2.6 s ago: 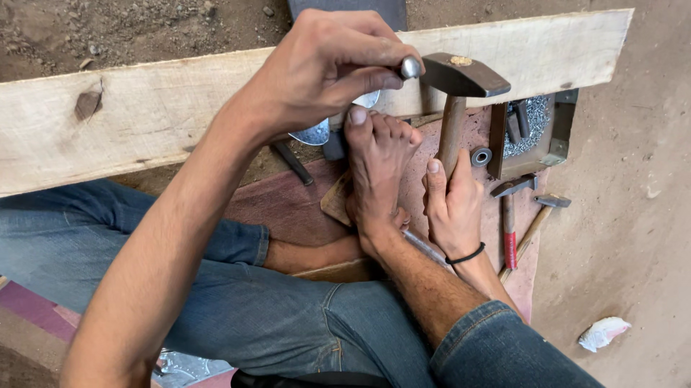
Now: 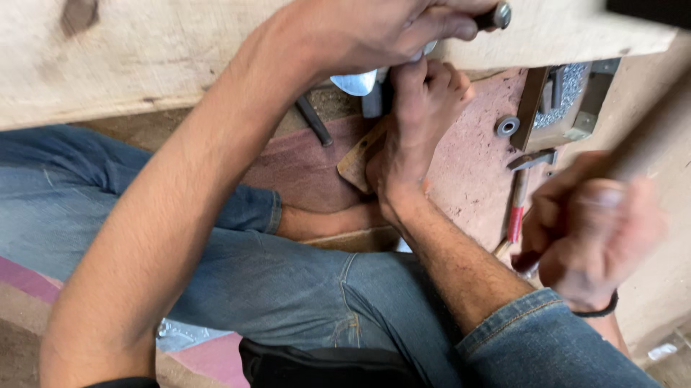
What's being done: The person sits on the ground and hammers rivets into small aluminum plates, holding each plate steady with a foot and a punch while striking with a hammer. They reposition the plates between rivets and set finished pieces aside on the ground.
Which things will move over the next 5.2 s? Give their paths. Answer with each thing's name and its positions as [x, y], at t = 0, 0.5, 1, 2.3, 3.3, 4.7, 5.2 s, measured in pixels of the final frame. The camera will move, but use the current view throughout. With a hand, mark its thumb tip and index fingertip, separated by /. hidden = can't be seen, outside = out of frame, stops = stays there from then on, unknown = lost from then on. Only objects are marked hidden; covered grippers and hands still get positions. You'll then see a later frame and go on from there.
large wooden-handled hammer: [653, 129] [582, 99] [637, 150] [445, 142] [439, 138] [543, 91] [470, 47]
steel rivet punch: [491, 17] [489, 21] hidden outside outside outside outside
shiny riveted aluminum plate assembly: [356, 80] [356, 80] [356, 80] [359, 7] outside outside outside
left hand: [463, 27]/[481, 14] [459, 33]/[470, 25] unknown
right hand: [407, 75]/[407, 69] [409, 78]/[408, 65] [407, 71]/[412, 71] [436, 160]/[444, 161] [433, 161]/[441, 160] [481, 148]/[475, 144] [457, 127]/[455, 127]

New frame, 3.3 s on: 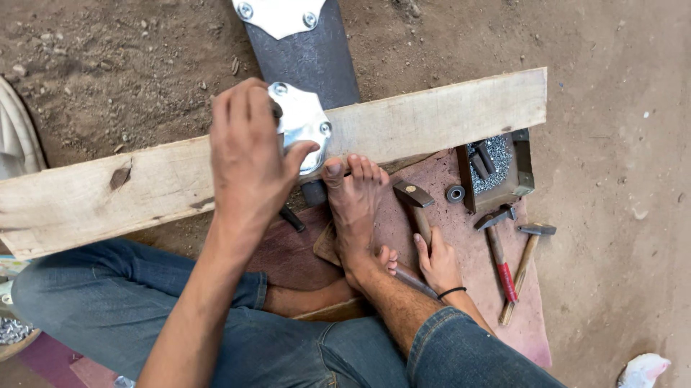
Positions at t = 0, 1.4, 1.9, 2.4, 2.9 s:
large wooden-handled hammer: [419, 216] [450, 173] [396, 151] [409, 158] [415, 153]
steel rivet punch: [274, 110] [316, 58] [327, 58] [352, 93] [358, 85]
shiny riveted aluminum plate assembly: [302, 124] [300, 142] stops
left hand: [315, 146]/[270, 94] [319, 73]/[331, 45] [328, 73]/[338, 45] [345, 101]/[359, 77] [345, 97]/[359, 76]
right hand: [417, 236]/[425, 234] [417, 220]/[417, 218] [401, 207]/[404, 207] [412, 209]/[417, 208] [428, 200]/[425, 204]

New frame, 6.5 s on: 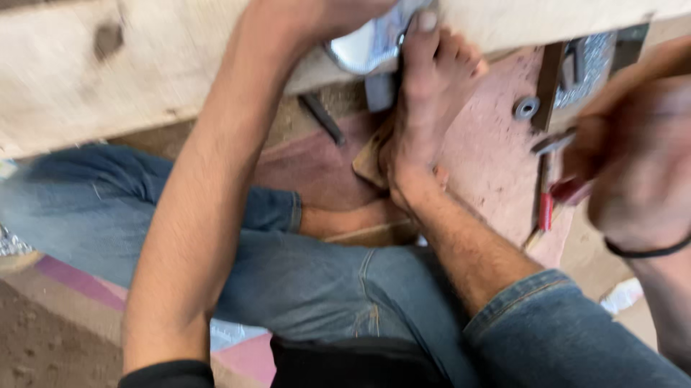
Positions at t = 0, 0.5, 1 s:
large wooden-handled hammer: [648, 73] outside [552, 24]
right hand: [642, 102]/[573, 137] [634, 110]/[574, 138] [537, 92]/[524, 111]

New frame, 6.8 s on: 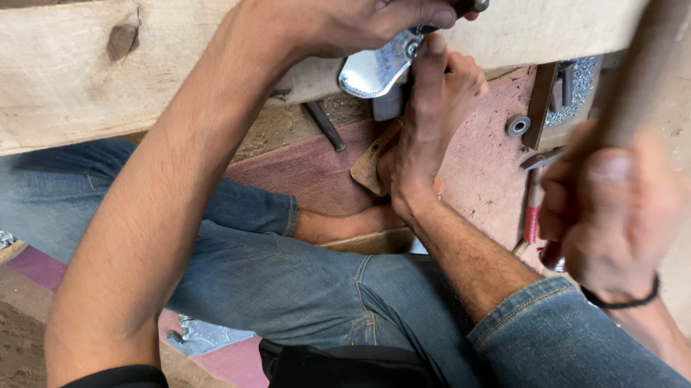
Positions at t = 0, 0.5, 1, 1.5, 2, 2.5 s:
large wooden-handled hammer: [637, 75] [627, 194] [522, 58] [486, 64] [486, 67] [492, 71]
shiny riveted aluminum plate assembly: [380, 61] [380, 61] [380, 61] outside [393, 31] [393, 31]
right hand: [607, 170]/[561, 174] [410, 25]/[414, 67] [509, 123]/[493, 139] [475, 117]/[474, 127] [471, 119]/[473, 125] [477, 118]/[477, 127]

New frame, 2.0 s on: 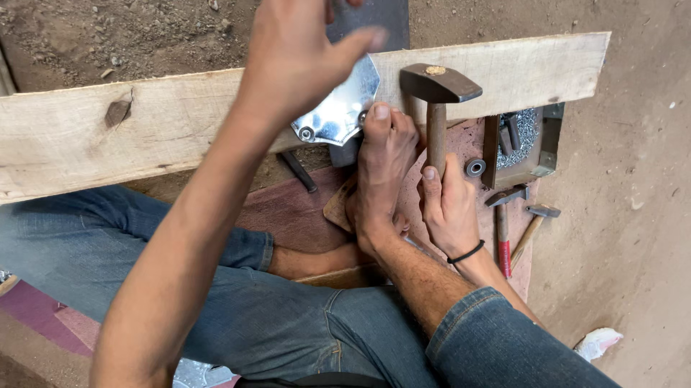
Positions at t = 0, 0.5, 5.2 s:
large wooden-handled hammer: [436, 124] [441, 127] [574, 162]
steel rivet punch: [368, 24] [412, 61] [433, 83]
left hand: [368, 38]/[340, 19] [403, 77]/[424, 62] [422, 93]/[428, 85]
right hand: [428, 167]/[432, 171] [432, 166]/[435, 173] [530, 198]/[503, 203]

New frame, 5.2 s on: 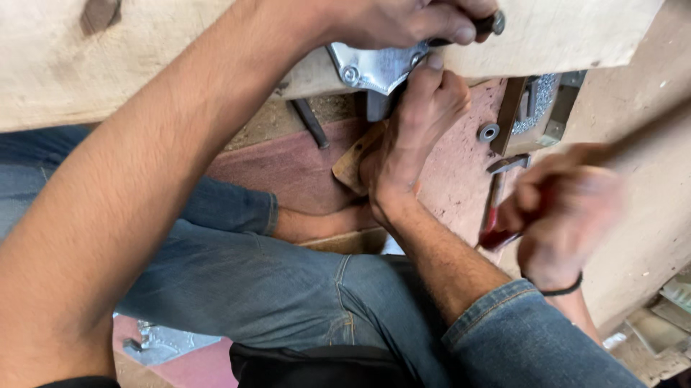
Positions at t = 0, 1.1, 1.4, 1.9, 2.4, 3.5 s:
large wooden-handled hammer: [642, 135] [494, 95] [472, 92] [455, 98] [457, 98] outside
steel rivet punch: [484, 25] outside [370, 41] outside outside outside
shiny riveted aluminum plate assembly: [380, 65] [380, 65] [414, 1] outside [465, 0] [465, 0]
left hand: [469, 36]/[473, 28] outside [397, 28]/outside outside outside outside
right hand: [584, 172]/[541, 175] [474, 143]/[464, 156] [453, 137]/[450, 147] [439, 139]/[442, 141] [440, 138]/[444, 140] [649, 178]/[592, 159]

